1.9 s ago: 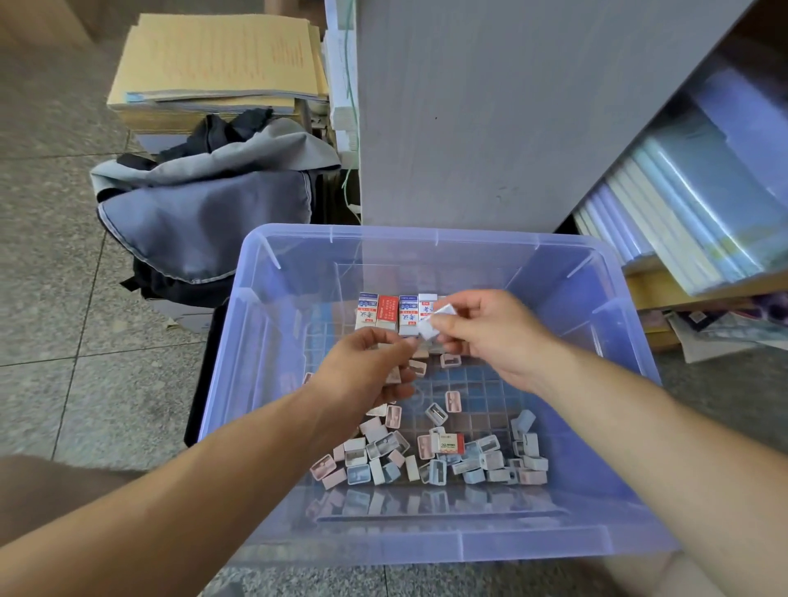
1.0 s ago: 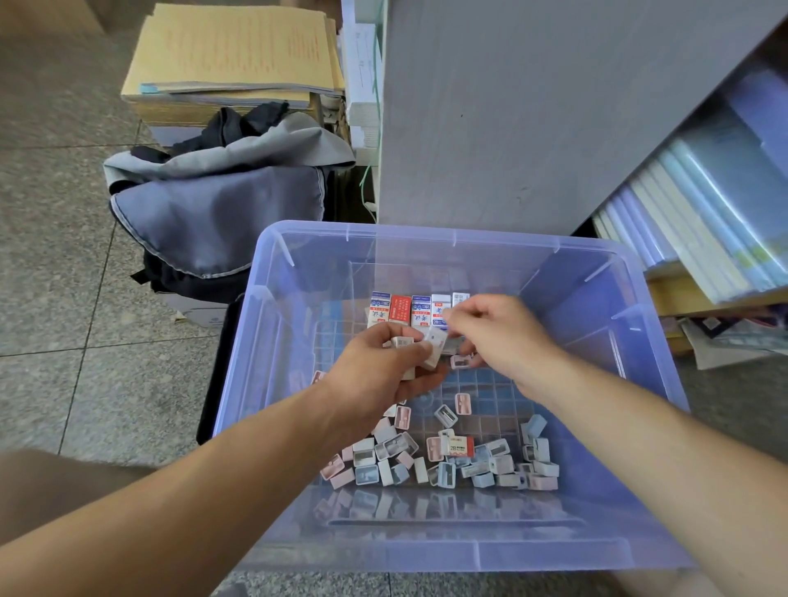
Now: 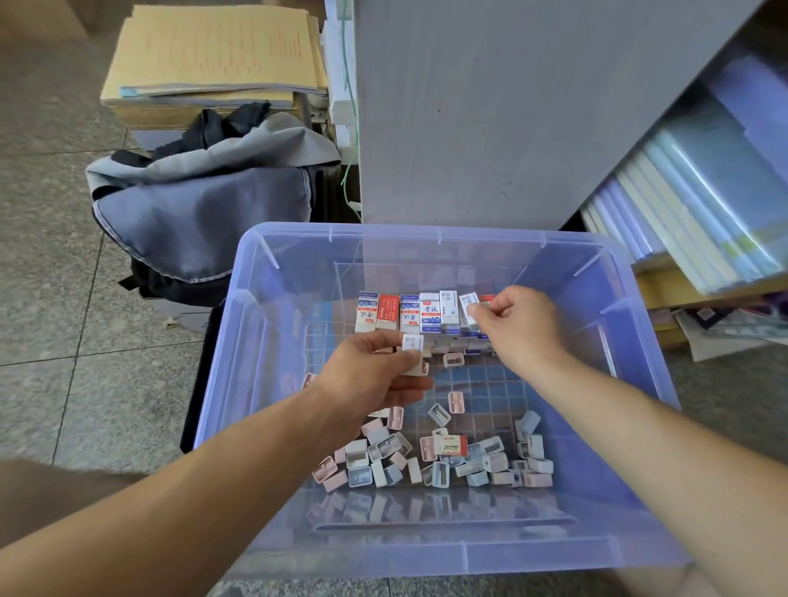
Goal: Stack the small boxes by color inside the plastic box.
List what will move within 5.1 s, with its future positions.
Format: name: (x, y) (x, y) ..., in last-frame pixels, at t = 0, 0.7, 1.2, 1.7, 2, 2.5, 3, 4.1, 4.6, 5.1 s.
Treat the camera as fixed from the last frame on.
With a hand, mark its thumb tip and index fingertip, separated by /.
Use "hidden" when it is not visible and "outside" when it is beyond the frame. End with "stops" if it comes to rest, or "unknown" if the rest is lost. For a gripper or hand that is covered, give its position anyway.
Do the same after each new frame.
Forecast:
small white eraser box: (412, 352) (451, 333) (492, 306) stops
red-edged white eraser box: (451, 444) (451, 444) (451, 444) (451, 444) (447, 448) (444, 448) (477, 477) (480, 475) (476, 476) (448, 383)
left hand: (418, 356)/(416, 350) (440, 369)/(439, 351) (413, 378)/(417, 376) (445, 436)/(459, 423) (448, 462)/(454, 442) (434, 445)/(438, 445) (463, 472)/(468, 474) (463, 478)/(469, 468) (467, 490)/(464, 468) (447, 404)/(441, 376)
right hand: (474, 303)/(484, 320) (459, 328)/(459, 318) (497, 293)/(505, 296) (529, 359)/(532, 373) (568, 376)/(568, 384) (563, 376)/(563, 386) (562, 378)/(560, 386) (561, 380)/(561, 386) (562, 378)/(561, 386) (554, 380)/(554, 387)

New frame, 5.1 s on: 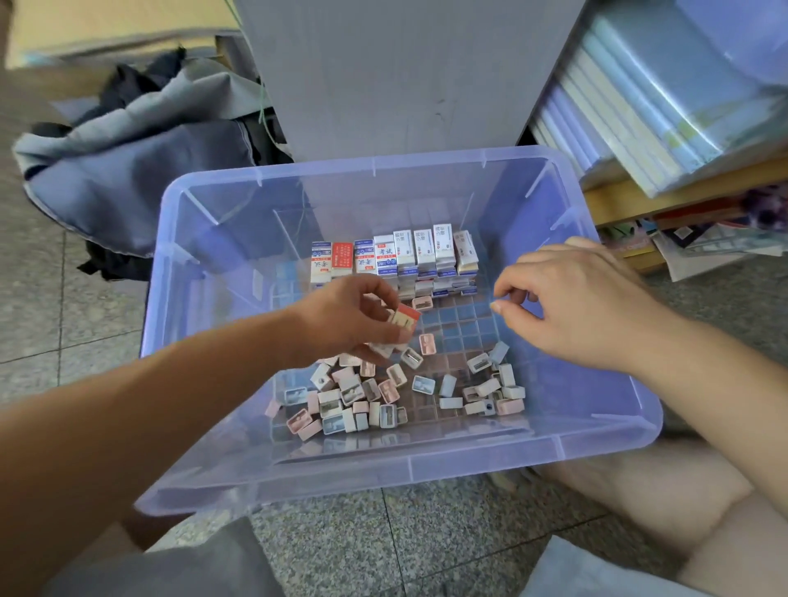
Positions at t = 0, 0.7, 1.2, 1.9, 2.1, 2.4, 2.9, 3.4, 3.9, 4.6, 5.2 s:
red-edged white eraser box: (404, 320) (422, 257) (471, 237) (464, 242) stops
small white eraser box: hidden (352, 304) (354, 300) (372, 289) (368, 247) stops
pile of small pastel sharpeners: (376, 394) (376, 394) (376, 394) (376, 394) (376, 394) (376, 394) (376, 394) (375, 403) (369, 403) (397, 397) (387, 398)
left hand: (404, 340)/(398, 315) (344, 306)/(350, 291) (346, 300)/(351, 283) (366, 309)/(363, 269) (328, 277)/(320, 244) (208, 204)/(213, 195) (230, 229)/(234, 207) (226, 226)/(219, 202) (235, 242)/(223, 220) (347, 374)/(357, 336) (353, 372)/(365, 332)
right hand: (498, 299)/(505, 309) (432, 245)/(426, 244) (478, 236)/(481, 242) (365, 286)/(367, 277) (359, 240)/(371, 230) (365, 233)/(377, 246) (357, 260)/(361, 267) (413, 400)/(356, 394) (371, 398)/(343, 391) (413, 367)/(405, 325) (385, 379)/(363, 337)

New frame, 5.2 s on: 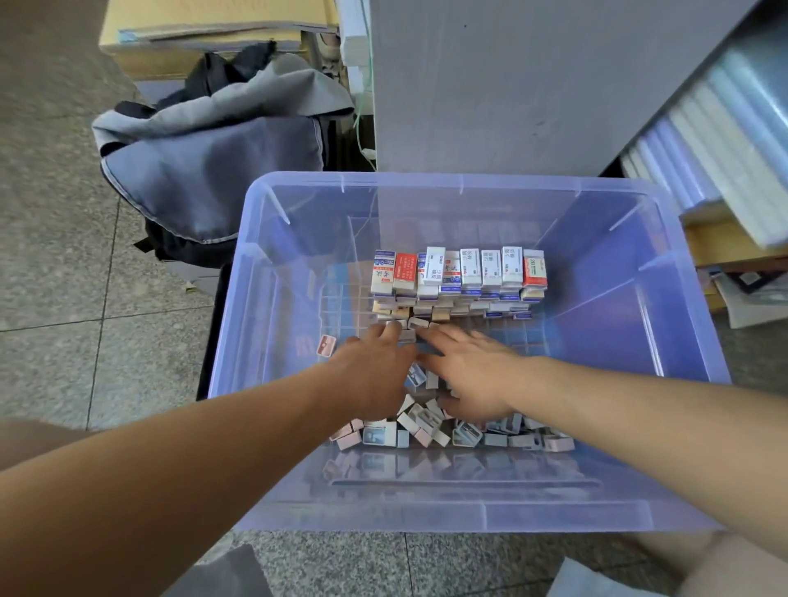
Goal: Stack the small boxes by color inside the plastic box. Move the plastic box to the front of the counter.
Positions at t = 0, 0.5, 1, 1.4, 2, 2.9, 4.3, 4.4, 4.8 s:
pile of small pastel sharpeners: (431, 418) (423, 419) (423, 417) (439, 410) (453, 418) stops
left hand: (400, 387)/(414, 347) (366, 377)/(359, 334) (343, 415)/(371, 360) (349, 422)/(399, 369) (376, 332)/(371, 316) (309, 306)/(235, 237) unknown
right hand: (432, 399)/(411, 351) (429, 394)/(405, 362) (459, 415)/(419, 370) (492, 433)/(474, 371) (538, 370)/(525, 347) (642, 336)/(694, 273) unknown

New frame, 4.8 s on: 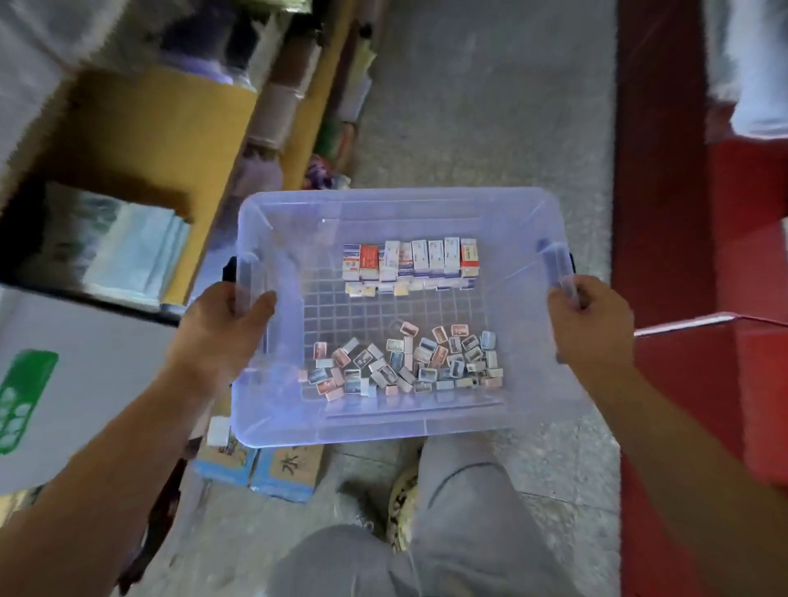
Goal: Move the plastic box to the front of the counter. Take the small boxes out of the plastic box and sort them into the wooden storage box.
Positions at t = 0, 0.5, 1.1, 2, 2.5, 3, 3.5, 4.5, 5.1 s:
translucent purple plastic box: (404, 320) (629, 184) outside (703, 386) (590, 396) (584, 395) (583, 395) (585, 389) (585, 389)
bunch of small eraser boxes: hidden hidden hidden (590, 375) (590, 375) (590, 375) (590, 375) (578, 364) (577, 364)
left hand: (267, 292)/(248, 324) (526, 100)/(498, 126) (766, 146)/(741, 141) (632, 301)/(611, 303) (548, 343)/(536, 345) (551, 345)/(540, 347) (560, 354)/(544, 335) (587, 373)/(571, 358) (585, 370)/(576, 359)
right hand: (555, 291)/(554, 296) (779, 245)/(769, 255) outside outside/(783, 479) (642, 451)/(638, 461) (629, 446)/(626, 449) (632, 439)/(645, 442) (619, 391)/(635, 374) (617, 391)/(635, 374)

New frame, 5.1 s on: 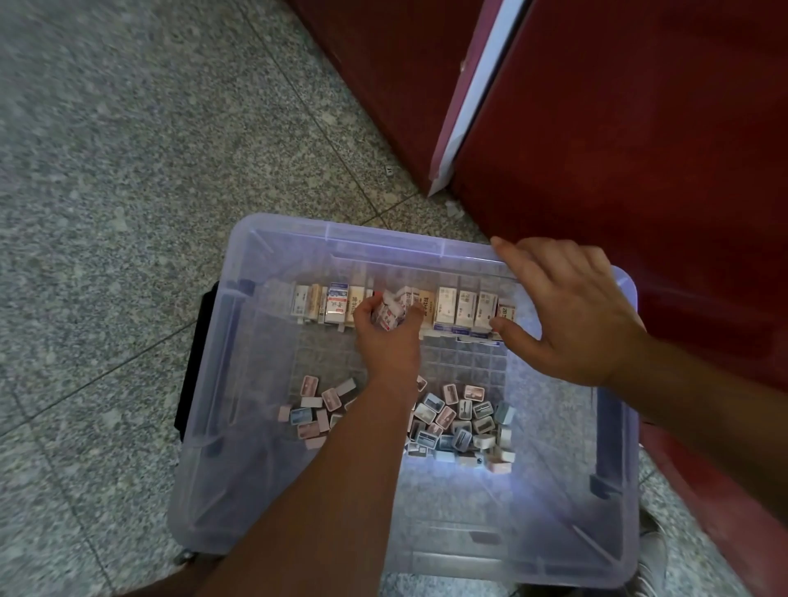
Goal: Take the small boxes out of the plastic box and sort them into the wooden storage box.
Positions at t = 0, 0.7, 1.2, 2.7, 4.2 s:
left hand: (421, 302)/(389, 294) (418, 301)/(387, 291) (421, 318)/(393, 294) unknown
right hand: (496, 314)/(503, 241) (497, 315)/(503, 241) (512, 319)/(500, 245) unknown

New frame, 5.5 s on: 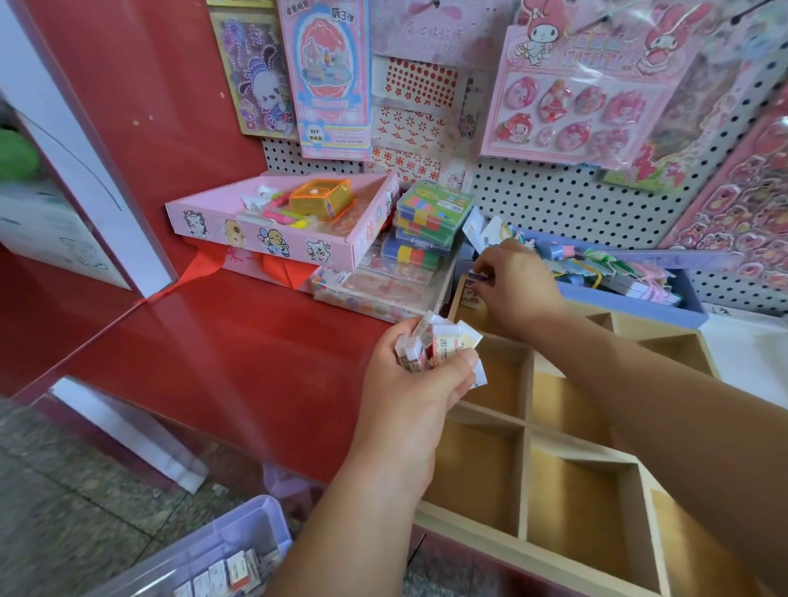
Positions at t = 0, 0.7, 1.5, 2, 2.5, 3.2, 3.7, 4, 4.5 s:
bunch of small eraser boxes: (437, 345) (429, 340) (419, 340) (420, 339) (395, 342) (412, 346) (397, 358) (376, 362) (384, 360)
blue and white eraser box: (475, 279) (471, 296) stops
blue and white eraser box: (475, 373) (471, 363) (475, 279) stops
cream eraser box: (465, 336) (459, 331) (456, 340) (457, 342) (467, 348) (457, 354) stops
red-edged white eraser box: (447, 343) (438, 338) (428, 338) (431, 337) (413, 341) (437, 345) (453, 350) (449, 422) (439, 414)
left hand: (475, 354)/(450, 318) (467, 347)/(440, 313) (457, 347)/(423, 314) (453, 355)/(431, 316) (436, 360)/(419, 322) (458, 364)/(442, 324) (424, 363)/(425, 348) (400, 365)/(396, 348) (407, 363)/(405, 345)
right hand: (481, 282)/(480, 274) (474, 340)/(470, 344) (474, 277)/(479, 276) (486, 274)/(496, 285) (467, 331)/(476, 333) (435, 322)/(441, 321) (457, 343)/(462, 331) (445, 419)/(445, 403) (441, 373)/(455, 363)

